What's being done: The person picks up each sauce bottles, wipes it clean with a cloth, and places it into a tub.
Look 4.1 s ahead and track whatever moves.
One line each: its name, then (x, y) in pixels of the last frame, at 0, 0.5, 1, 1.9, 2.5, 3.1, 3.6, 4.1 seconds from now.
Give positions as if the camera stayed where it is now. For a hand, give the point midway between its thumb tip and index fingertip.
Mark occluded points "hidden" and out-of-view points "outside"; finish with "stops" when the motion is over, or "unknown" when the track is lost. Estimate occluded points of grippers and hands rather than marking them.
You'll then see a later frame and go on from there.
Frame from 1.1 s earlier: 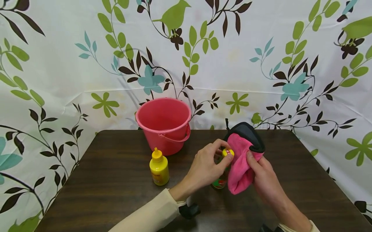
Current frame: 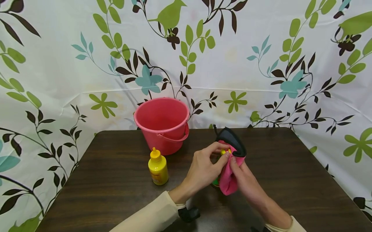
pink and black cloth: (231, 162) (229, 174) (229, 182) (230, 182) (232, 169) (239, 154) (243, 150) (242, 155)
right hand: (221, 155) (219, 164) (217, 177) (218, 175) (222, 163) (233, 148) (239, 146) (237, 151)

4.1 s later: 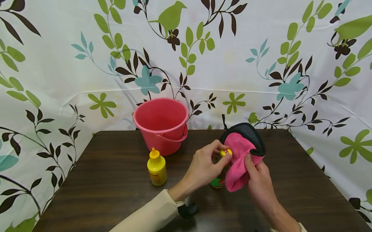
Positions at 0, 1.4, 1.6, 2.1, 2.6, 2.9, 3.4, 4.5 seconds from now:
pink and black cloth: (241, 155) (231, 163) (230, 168) (229, 180) (229, 185) (229, 185) (230, 180) (241, 152)
right hand: (236, 152) (220, 157) (219, 161) (218, 170) (217, 177) (217, 178) (219, 171) (235, 148)

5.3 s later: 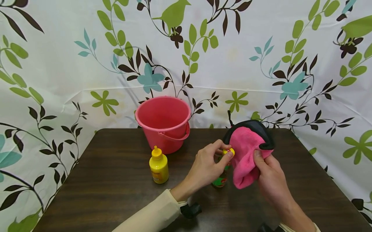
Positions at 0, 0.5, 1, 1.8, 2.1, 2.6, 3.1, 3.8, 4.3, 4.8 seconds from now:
pink and black cloth: (247, 152) (243, 154) (236, 155) (233, 166) (232, 176) (230, 183) (230, 185) (235, 170) (240, 158) (245, 151)
right hand: (243, 146) (236, 149) (227, 151) (223, 162) (222, 169) (221, 176) (221, 178) (226, 162) (233, 152) (242, 144)

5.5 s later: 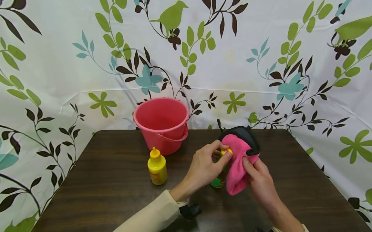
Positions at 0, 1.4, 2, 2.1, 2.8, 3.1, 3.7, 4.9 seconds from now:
pink and black cloth: (239, 159) (229, 167) (229, 181) (229, 181) (229, 184) (228, 184) (232, 175) (246, 149)
right hand: (234, 154) (220, 157) (219, 169) (219, 172) (215, 179) (214, 180) (220, 169) (244, 144)

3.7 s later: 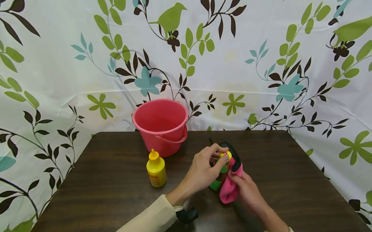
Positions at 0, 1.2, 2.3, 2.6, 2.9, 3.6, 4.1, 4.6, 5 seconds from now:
pink and black cloth: (232, 177) (245, 151) (243, 158) (239, 160) (234, 162) (230, 172) (230, 181) (228, 186) (229, 184)
right hand: (219, 170) (244, 146) (236, 155) (232, 157) (225, 157) (218, 165) (214, 179) (212, 187) (214, 183)

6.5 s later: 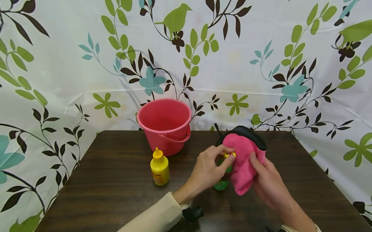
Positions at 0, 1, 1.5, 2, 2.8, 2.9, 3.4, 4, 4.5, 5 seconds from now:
pink and black cloth: (244, 159) (263, 165) hidden hidden (260, 186) stops
left hand: (229, 155) (229, 155) (229, 154) (230, 154) (229, 154) (229, 154) (229, 155) (229, 162) stops
right hand: (238, 152) (270, 154) unknown

